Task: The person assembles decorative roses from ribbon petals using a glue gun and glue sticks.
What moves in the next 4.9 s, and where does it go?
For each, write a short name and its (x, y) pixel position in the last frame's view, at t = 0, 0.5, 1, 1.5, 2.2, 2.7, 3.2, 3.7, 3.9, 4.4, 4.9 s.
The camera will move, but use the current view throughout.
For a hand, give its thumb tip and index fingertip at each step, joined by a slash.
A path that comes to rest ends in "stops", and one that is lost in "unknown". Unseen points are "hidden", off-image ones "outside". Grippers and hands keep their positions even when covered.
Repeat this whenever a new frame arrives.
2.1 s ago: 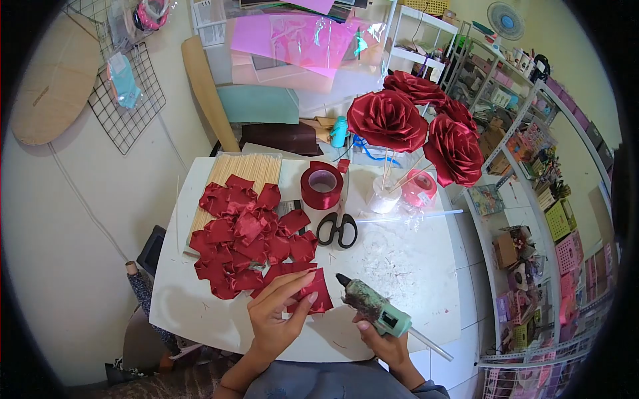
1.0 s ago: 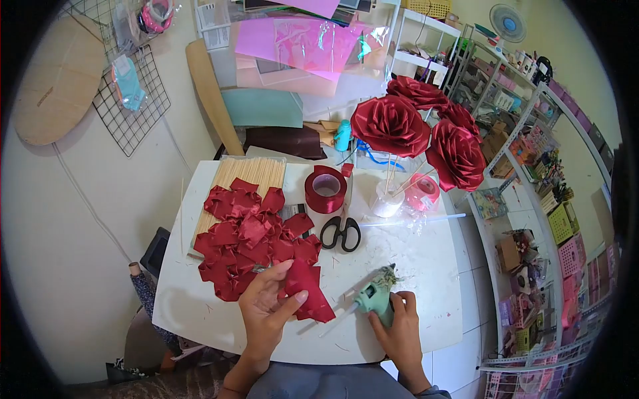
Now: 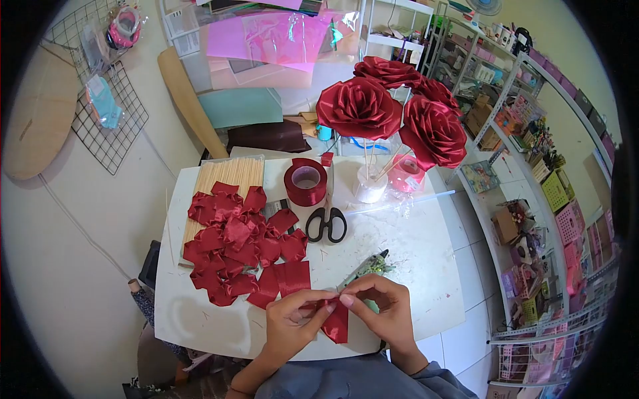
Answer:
red satin ribbon petal piece: (334, 318) (326, 318) (327, 316) (327, 319) (321, 320) (321, 321) (328, 329) (329, 314) (335, 311) (344, 301) (343, 314)
left hand: (329, 306)/(332, 292) (321, 303)/(322, 290) (323, 304)/(316, 286) (321, 302)/(303, 281) (310, 302)/(283, 281) (318, 305)/(277, 267) (325, 312)/(296, 275) (316, 304)/(287, 278) (323, 308)/(291, 282) (333, 315)/(308, 276) (334, 319)/(330, 295)
right hand: (346, 300)/(347, 293) (339, 307)/(339, 296) (336, 303)/(336, 293) (335, 304)/(346, 276) (337, 304)/(339, 288) (331, 309)/(327, 302) (335, 318)/(335, 312) (336, 319)/(345, 274) (338, 318)/(353, 271) (349, 312)/(362, 272) (359, 300)/(357, 286)

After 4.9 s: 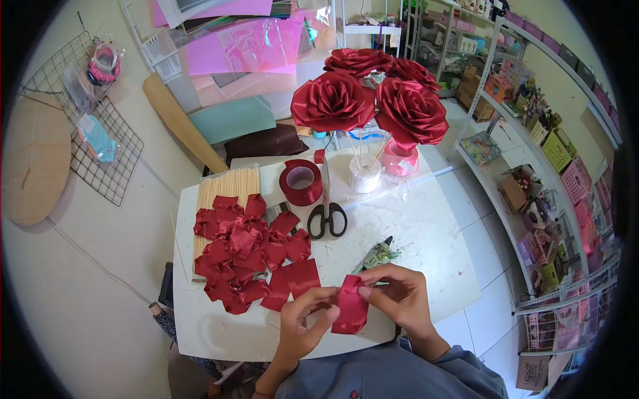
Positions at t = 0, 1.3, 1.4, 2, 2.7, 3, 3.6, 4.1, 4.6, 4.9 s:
mint green hot glue gun: (375, 258) (375, 258) (375, 258) (375, 258) (375, 258) (375, 258) (375, 258) (375, 258) (375, 258) (373, 272)
red satin ribbon petal piece: (349, 305) (337, 320) (337, 315) (338, 312) (324, 303) (326, 312) (337, 309) (348, 316) (256, 261) (258, 257)
left hand: (342, 312)/(335, 288) (329, 305)/(336, 299) (328, 303)/(333, 299) (333, 305)/(330, 302) (320, 294)/(316, 295) (325, 299)/(324, 294) (329, 304)/(323, 306) (343, 318)/(336, 314) (246, 268)/(236, 261) (230, 267)/(208, 261)
right hand: (363, 291)/(359, 277) (358, 313)/(344, 299) (355, 315)/(347, 292) (343, 306)/(353, 264) (332, 313)/(340, 266) (337, 317)/(341, 271) (333, 326)/(343, 272) (339, 327)/(341, 285) (355, 316)/(377, 270) (373, 312)/(396, 277)

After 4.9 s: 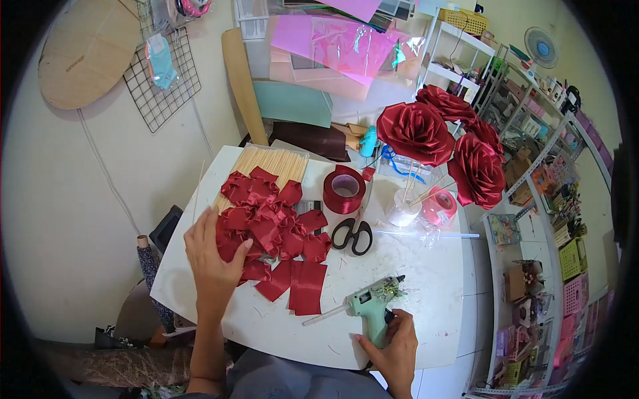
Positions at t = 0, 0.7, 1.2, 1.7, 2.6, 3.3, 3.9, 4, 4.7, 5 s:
mint green hot glue gun: (373, 300) (425, 315) (410, 316) (385, 323) (382, 321) (366, 329) (373, 324) (392, 314) (374, 293) (374, 293)
red satin ribbon petal piece: (308, 287) (306, 287) (307, 289) (327, 301) (329, 307) (315, 275) (316, 275) (317, 273) (358, 314) (355, 319)
left hand: (248, 239)/(229, 224) (309, 291)/(293, 279) (303, 283)/(291, 263) (327, 306)/(322, 284) (334, 312)/(331, 288) (312, 291)/(307, 261) (316, 292)/(305, 256) (318, 290)/(304, 252) (350, 319)/(357, 288) (350, 326)/(359, 294)
right hand: (359, 338)/(395, 314) (394, 331)/(399, 316) (382, 329)/(384, 318) (359, 337)/(364, 326) (355, 336)/(362, 328) (345, 341)/(354, 329) (353, 337)/(366, 327) (368, 331)/(382, 319) (375, 321)/(389, 301) (372, 323)/(378, 308)

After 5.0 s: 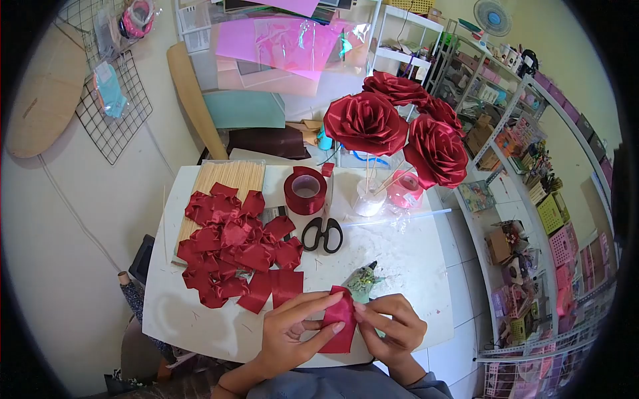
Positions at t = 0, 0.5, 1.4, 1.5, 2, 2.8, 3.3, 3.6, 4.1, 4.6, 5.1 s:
red satin ribbon petal piece: (338, 320) (333, 332) (324, 328) (324, 329) (322, 331) (315, 330) (328, 328) (332, 319) (334, 312) (333, 304) (320, 323)
left hand: (337, 327)/(338, 295) (334, 334)/(336, 303) (323, 323)/(331, 306) (324, 328)/(331, 306) (323, 335)/(330, 307) (314, 335)/(315, 297) (324, 335)/(320, 297) (330, 327)/(325, 292) (331, 330)/(323, 289) (331, 319)/(312, 281) (316, 318)/(281, 270)
right hand: (358, 319)/(359, 305) (358, 324)/(345, 316) (333, 318)/(352, 271) (334, 317)/(352, 271) (333, 319)/(348, 274) (340, 335)/(349, 295) (338, 356)/(340, 346) (339, 343)/(345, 333) (338, 335)/(359, 305) (338, 320)/(332, 324) (329, 329)/(337, 339)

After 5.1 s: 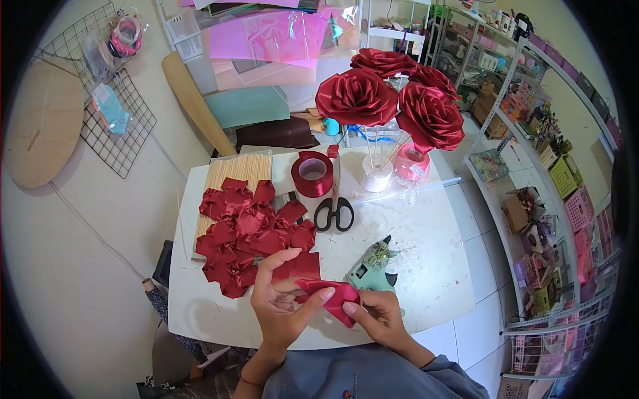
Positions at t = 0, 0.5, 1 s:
left hand: (329, 293)/(291, 248) (323, 290)/(285, 257) (319, 282)/(283, 250)

